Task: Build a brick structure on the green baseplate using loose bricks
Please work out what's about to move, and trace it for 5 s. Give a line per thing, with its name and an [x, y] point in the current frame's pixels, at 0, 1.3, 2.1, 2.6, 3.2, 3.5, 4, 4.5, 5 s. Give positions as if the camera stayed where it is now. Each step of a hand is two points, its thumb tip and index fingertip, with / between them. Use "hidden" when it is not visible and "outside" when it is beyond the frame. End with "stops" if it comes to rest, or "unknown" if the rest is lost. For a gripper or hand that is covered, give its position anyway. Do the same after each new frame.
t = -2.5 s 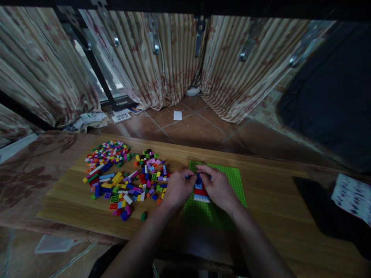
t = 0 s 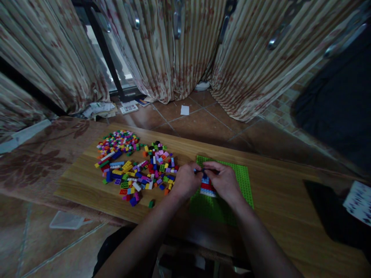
dark blue brick: [202, 171] [192, 169] [210, 167] [208, 170] [216, 162] [228, 160] [170, 194] [162, 196] [162, 196]
small light blue brick: hidden hidden hidden hidden hidden [194, 163] [171, 161] hidden hidden
small yellow brick: hidden hidden hidden hidden [193, 172] [197, 170] [171, 168] hidden hidden
left hand: [200, 173]/[203, 172] [187, 172]/[191, 168] [209, 170]/[215, 168] [206, 164]/[205, 174] [196, 165]/[200, 162] [198, 171]/[199, 155] [174, 154]/[175, 149] [147, 169]/[153, 169] [143, 174]/[155, 172]
right hand: [206, 170]/[201, 164] [225, 163]/[219, 161] [210, 171]/[205, 162] [209, 172]/[204, 163] [220, 167]/[216, 160] [228, 165]/[226, 159] [179, 194]/[173, 192] [179, 185]/[174, 182] [161, 185]/[156, 182]

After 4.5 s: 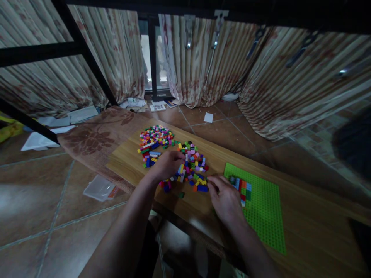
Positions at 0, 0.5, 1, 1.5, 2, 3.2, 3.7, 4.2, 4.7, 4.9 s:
small purple brick: hidden hidden [203, 177] [232, 173] [232, 177] [234, 177] stops
left hand: [184, 162]/[188, 163] [180, 166]/[189, 166] [211, 174]/[210, 177] [234, 175]/[238, 172] [233, 179]/[238, 171] [232, 179]/[236, 182] [227, 166]/[233, 166] [187, 160]/[190, 163] [167, 163]/[171, 164] [162, 162]/[167, 164]
right hand: [211, 183]/[205, 180] [193, 179]/[188, 176] [209, 176]/[205, 175] [275, 179]/[271, 179] [279, 179]/[275, 178] [269, 179]/[264, 178] [271, 179]/[266, 178] [240, 184]/[238, 182] [198, 192]/[192, 190] [197, 190]/[192, 188]

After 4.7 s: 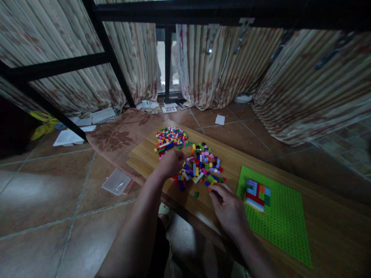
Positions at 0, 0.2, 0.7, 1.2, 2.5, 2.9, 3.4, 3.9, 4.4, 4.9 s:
small light blue brick: hidden hidden hidden hidden hidden [230, 182] [226, 170] [238, 176] [251, 180] [250, 182]
small yellow brick: hidden hidden hidden hidden [234, 180] [243, 182] [230, 196] [220, 208] stops
left hand: [182, 162]/[186, 163] [177, 160]/[181, 163] [171, 168]/[172, 171] [175, 169]/[179, 171] [239, 181]/[231, 177] [239, 182]/[232, 178] [228, 173]/[226, 168] [239, 180]/[243, 179] [252, 185]/[255, 183] [248, 180]/[250, 182]
right hand: [212, 192]/[207, 190] [212, 190]/[206, 187] [191, 194]/[184, 185] [188, 180]/[187, 173] [229, 184]/[227, 178] [236, 185]/[236, 178] [224, 194]/[215, 183] [246, 192]/[237, 185] [300, 189]/[289, 184] [306, 186]/[293, 182]

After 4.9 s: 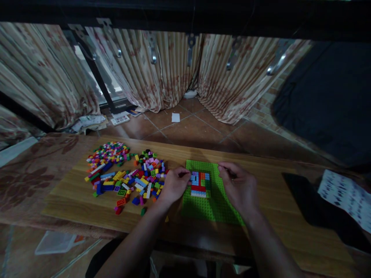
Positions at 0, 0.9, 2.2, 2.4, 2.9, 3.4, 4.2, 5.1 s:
right hand: [222, 167]/[216, 165] [216, 170]/[211, 168] [200, 181]/[195, 181] [200, 182]/[194, 181] [201, 179]/[196, 180] [200, 179]/[196, 182] [199, 178]/[196, 180] [198, 176]/[195, 176]

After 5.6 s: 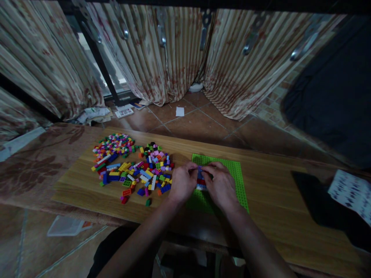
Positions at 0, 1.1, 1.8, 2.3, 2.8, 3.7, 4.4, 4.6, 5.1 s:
dark blue brick: [166, 188] [166, 188] [166, 188] [166, 188] [166, 188] [166, 188] [209, 162] [207, 165] [205, 166]
left hand: [195, 171]/[200, 169] [191, 170]/[197, 170] [197, 184]/[204, 176] [189, 183]/[195, 175] [163, 171]/[167, 164] [125, 170]/[130, 165] [192, 166]/[199, 164] [197, 163]/[203, 160] [200, 164]/[207, 162]
right hand: [205, 171]/[200, 170] [223, 168]/[218, 164] [222, 176]/[217, 170] [196, 184]/[201, 165] [191, 186]/[202, 166] [168, 192]/[164, 187] [215, 165]/[210, 161] [211, 167]/[207, 165] [209, 169]/[205, 165]

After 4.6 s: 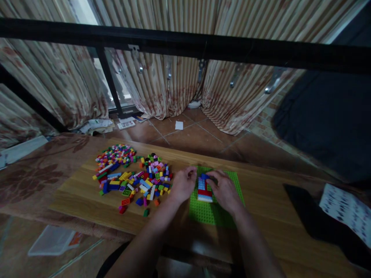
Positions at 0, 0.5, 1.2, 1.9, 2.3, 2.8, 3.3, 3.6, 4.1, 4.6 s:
small yellow brick: [168, 222] [168, 222] [168, 222] [168, 222] [168, 222] [168, 222] [170, 218] [161, 203] hidden hidden
left hand: [195, 174]/[200, 172] [197, 176]/[204, 174] [200, 176]/[204, 178] [200, 176]/[205, 180] [190, 167]/[193, 169] [159, 163]/[163, 163] [140, 168]/[146, 170] [138, 167]/[143, 167] [135, 166]/[139, 164] [127, 166]/[132, 163]
right hand: [208, 179]/[204, 177] [207, 181]/[202, 177] [207, 177]/[201, 177] [207, 178]/[202, 177] [221, 171]/[217, 170] [188, 206]/[183, 202] [171, 221]/[167, 218] [164, 207]/[160, 201] [158, 200]/[153, 197] [142, 212]/[141, 204]

